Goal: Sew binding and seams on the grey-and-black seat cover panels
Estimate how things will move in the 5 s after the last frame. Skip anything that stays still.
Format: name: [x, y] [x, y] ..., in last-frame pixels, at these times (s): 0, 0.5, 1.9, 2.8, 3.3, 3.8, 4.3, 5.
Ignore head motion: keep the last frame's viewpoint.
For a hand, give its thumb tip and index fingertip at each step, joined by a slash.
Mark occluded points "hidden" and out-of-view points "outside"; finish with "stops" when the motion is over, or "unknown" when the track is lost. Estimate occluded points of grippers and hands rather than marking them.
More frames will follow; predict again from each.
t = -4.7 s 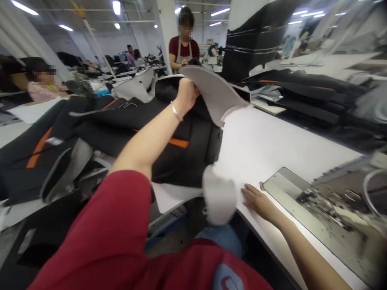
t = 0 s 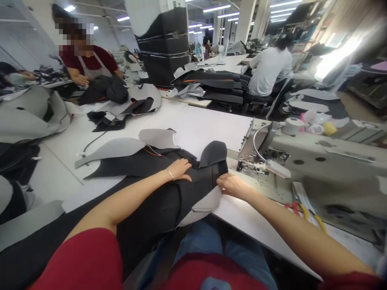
black seat cover with orange stripe: [142, 222] [147, 209] [159, 185] [158, 187] [158, 188] [157, 190] [169, 196] [157, 210]
grey-and-black side panel: [136, 160] [153, 166] [179, 157] [178, 157] [177, 158] [175, 159] [184, 157] [184, 168]
left hand: [191, 179]/[190, 168] [219, 164]/[217, 166] [234, 175]/[236, 175] stops
right hand: [223, 191]/[221, 187] [220, 190]/[217, 188] [233, 190]/[232, 192] [232, 190]/[233, 192] [234, 190]/[233, 191] [235, 188]/[233, 188] [236, 205]/[234, 208] [229, 206]/[225, 206]

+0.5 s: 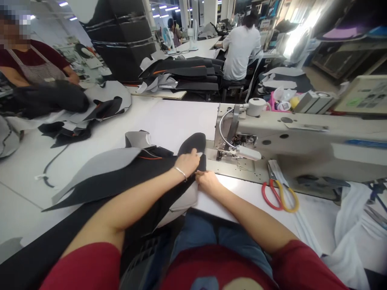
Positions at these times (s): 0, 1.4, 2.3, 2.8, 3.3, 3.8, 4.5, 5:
black seat cover with orange stripe: [124, 222] [137, 193] [135, 195] [136, 196] [135, 198] [149, 201] [138, 219] [148, 220]
grey-and-black side panel: [118, 176] [151, 159] [149, 159] [148, 161] [146, 162] [153, 159] [157, 170] [161, 162]
left hand: [195, 158]/[194, 159] [214, 164]/[217, 164] stops
right hand: [201, 183]/[198, 182] [214, 180]/[214, 182] [213, 180]/[214, 182] [215, 180]/[214, 181] [216, 178]/[215, 178] [216, 196]/[215, 199] [211, 198]/[208, 198] [211, 182]/[212, 183]

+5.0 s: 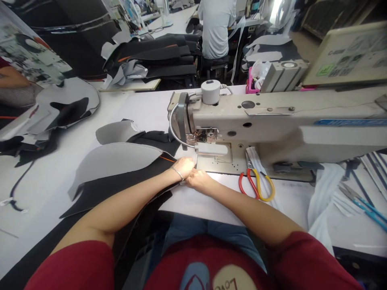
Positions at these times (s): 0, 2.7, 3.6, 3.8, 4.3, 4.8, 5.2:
black seat cover with orange stripe: [124, 230] [146, 240] [136, 247] [138, 245] [135, 250] [144, 252] [146, 250]
grey-and-black side panel: [124, 169] [133, 174] [132, 181] [133, 181] [134, 174] [131, 171] [135, 170]
right hand: [186, 180]/[189, 180] [183, 186]/[181, 169] [157, 220]/[151, 211] [158, 220]/[152, 210] [156, 218]/[151, 216] [176, 235]/[165, 238] [178, 233]/[168, 237]

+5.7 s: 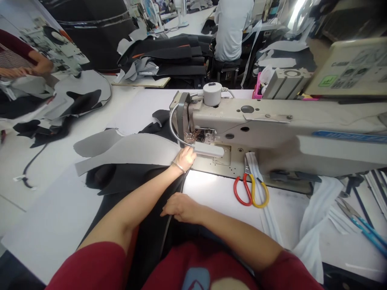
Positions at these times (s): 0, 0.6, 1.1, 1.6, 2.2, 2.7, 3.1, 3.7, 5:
black seat cover with orange stripe: [144, 232] [144, 230] [145, 231] [146, 212] [146, 212] [146, 213] [149, 216] [155, 218] [160, 221]
grey-and-black side panel: [136, 157] [139, 157] [141, 157] [142, 151] [143, 141] [153, 146] [155, 144] [155, 140] [148, 148]
left hand: [194, 155]/[194, 157] [194, 159]/[193, 161] [193, 156]/[194, 157] [187, 149]/[187, 150] [189, 156]/[186, 158] [189, 162]/[194, 158] [192, 161]/[193, 160] [192, 156]/[194, 155] [193, 165]/[191, 166]
right hand: [173, 214]/[162, 217] [174, 214]/[165, 219] [179, 208]/[169, 213] [180, 204]/[170, 210] [179, 205]/[169, 209] [175, 211]/[170, 213] [176, 210]/[176, 215] [188, 198]/[183, 203] [196, 190]/[186, 195]

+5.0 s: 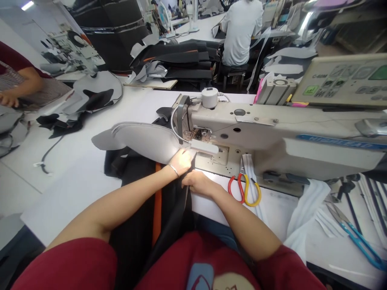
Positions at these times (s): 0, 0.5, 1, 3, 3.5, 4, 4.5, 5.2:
black seat cover with orange stripe: [157, 209] [160, 210] [160, 203] hidden hidden [136, 170] [117, 199] [128, 185]
grey-and-black side panel: [151, 143] [144, 157] [146, 154] hidden hidden [165, 175] [162, 174] [163, 167]
white strip with black edge: hidden hidden hidden hidden outside outside [182, 234] [197, 189]
right hand: [192, 184]/[182, 189] [194, 178]/[185, 181] [195, 174]/[186, 178] [242, 196]/[239, 193] outside outside [192, 197]/[188, 188] [200, 174]/[198, 173]

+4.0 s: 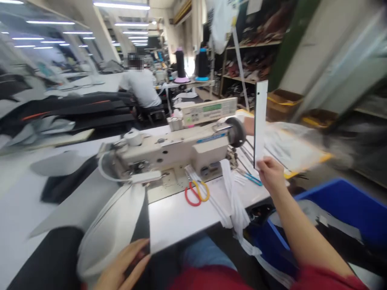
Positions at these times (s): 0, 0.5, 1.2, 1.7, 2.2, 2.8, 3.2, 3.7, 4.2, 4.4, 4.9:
black seat cover with orange stripe: [57, 254] outside outside [41, 288] [42, 279] [41, 277] [43, 277] [35, 288] [39, 283] [43, 279] [41, 279]
grey-and-black side panel: [112, 230] [107, 230] [106, 227] [102, 228] [104, 225] [104, 226] [105, 224] [102, 228] [106, 229] [107, 228] [104, 229]
white strip with black edge: [260, 125] [157, 269] [159, 219] [150, 225] [144, 227] [142, 228] [144, 226] [144, 225] [145, 225] [146, 222] [144, 209]
left hand: [146, 264]/[152, 243] [152, 239]/[154, 239] [146, 204]/[146, 206] [130, 210]/[135, 210] [133, 210]/[138, 210] [134, 210]/[135, 212] [138, 203]/[139, 201] [134, 205]/[134, 194] [132, 202]/[141, 198] [136, 201]/[143, 197] [120, 219]/[130, 205]
right hand: [253, 163]/[252, 167] [153, 226]/[145, 222] [156, 203]/[153, 204] [145, 212]/[146, 213] [140, 213]/[141, 215] [140, 212]/[140, 213] [142, 210]/[140, 210] [139, 212]/[139, 212] [139, 213]/[136, 210] [140, 209]/[138, 208] [142, 206]/[140, 211]

